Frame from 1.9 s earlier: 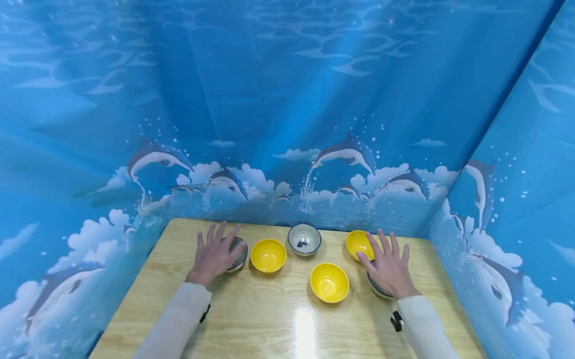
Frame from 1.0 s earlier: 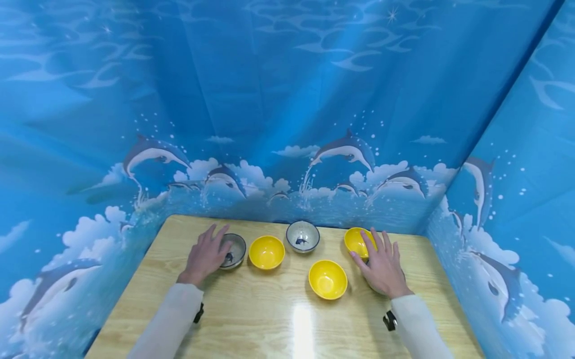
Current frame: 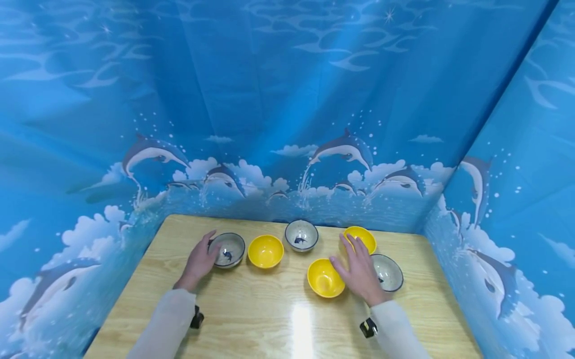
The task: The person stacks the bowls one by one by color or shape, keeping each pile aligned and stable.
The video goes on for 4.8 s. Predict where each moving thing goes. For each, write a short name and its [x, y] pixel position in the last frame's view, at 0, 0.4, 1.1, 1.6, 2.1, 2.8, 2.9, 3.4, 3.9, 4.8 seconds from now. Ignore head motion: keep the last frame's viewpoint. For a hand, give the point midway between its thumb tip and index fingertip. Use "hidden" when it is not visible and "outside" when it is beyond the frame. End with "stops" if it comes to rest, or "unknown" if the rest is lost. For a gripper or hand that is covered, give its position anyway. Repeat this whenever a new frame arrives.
grey ceramic bowl with blue rim: [228, 250] [228, 250] [226, 251] [224, 255] [225, 264] [233, 276] [234, 279] [241, 288] [246, 295] [253, 303]
left hand: [216, 236] [213, 241] [210, 245] [208, 249] [211, 255] [221, 265] [222, 266] [229, 274] [235, 280] [243, 287]
right hand: [335, 246] [328, 248] [321, 253] [313, 257] [303, 261] [293, 268] [292, 269] [284, 279] [277, 288] [274, 295]

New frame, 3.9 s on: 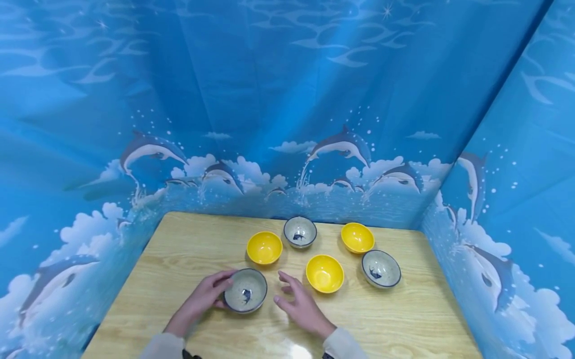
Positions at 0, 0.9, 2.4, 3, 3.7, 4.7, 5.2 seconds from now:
grey ceramic bowl with blue rim: [245, 291] [252, 300] [260, 308] stops
left hand: [234, 277] [242, 284] [248, 292] stops
right hand: [276, 284] [273, 291] [277, 300] [276, 298] [283, 290] [311, 238] [317, 231]

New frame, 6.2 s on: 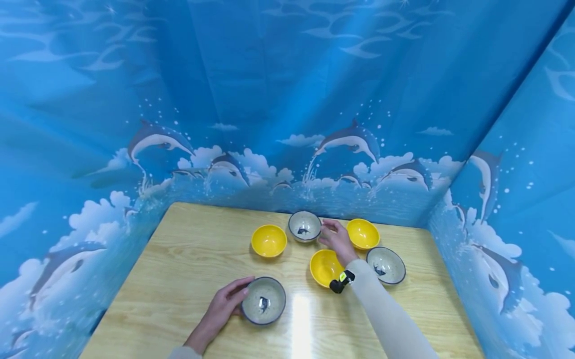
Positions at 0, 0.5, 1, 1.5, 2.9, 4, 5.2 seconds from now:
grey ceramic bowl with blue rim: [305, 226] [305, 226] [305, 226] [305, 227] [307, 225] [306, 234] [295, 258]
right hand: [322, 223] [321, 222] [319, 222] [316, 223] [320, 222] [319, 228] [308, 251]

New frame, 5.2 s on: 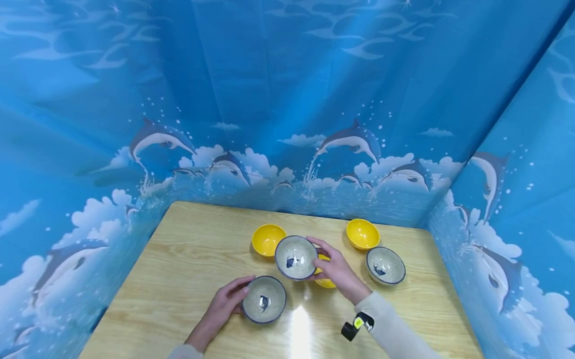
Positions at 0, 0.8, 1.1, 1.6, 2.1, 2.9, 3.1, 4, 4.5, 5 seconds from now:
grey ceramic bowl with blue rim: [296, 257] [282, 276] [277, 281] [273, 286] [273, 288] [268, 294] [267, 294] [265, 296] stops
right hand: [309, 250] [294, 267] [289, 270] [284, 275] [283, 276] [278, 280] [277, 280] [276, 284] stops

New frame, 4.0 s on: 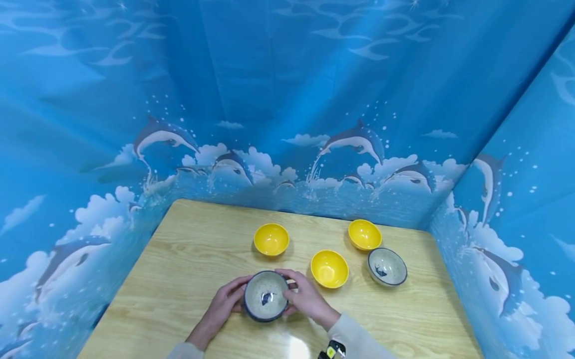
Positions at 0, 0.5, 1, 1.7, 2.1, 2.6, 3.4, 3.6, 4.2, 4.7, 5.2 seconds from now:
right hand: [278, 283] [278, 285] [279, 286] [280, 287] [280, 287] [279, 286] [280, 285] [281, 284] [299, 280] [330, 267] [361, 263]

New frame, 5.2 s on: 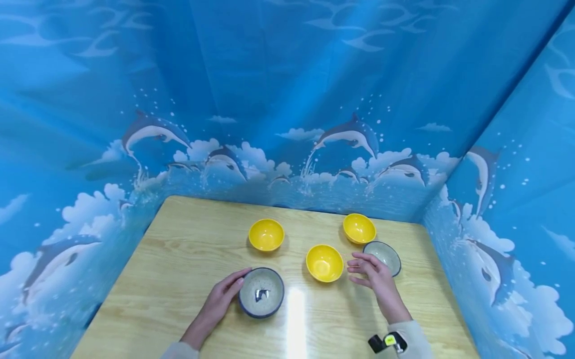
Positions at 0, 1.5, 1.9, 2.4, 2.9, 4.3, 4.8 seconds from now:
right hand: [356, 258] [395, 255] [401, 256] [400, 261] [398, 263] [401, 264] [400, 258]

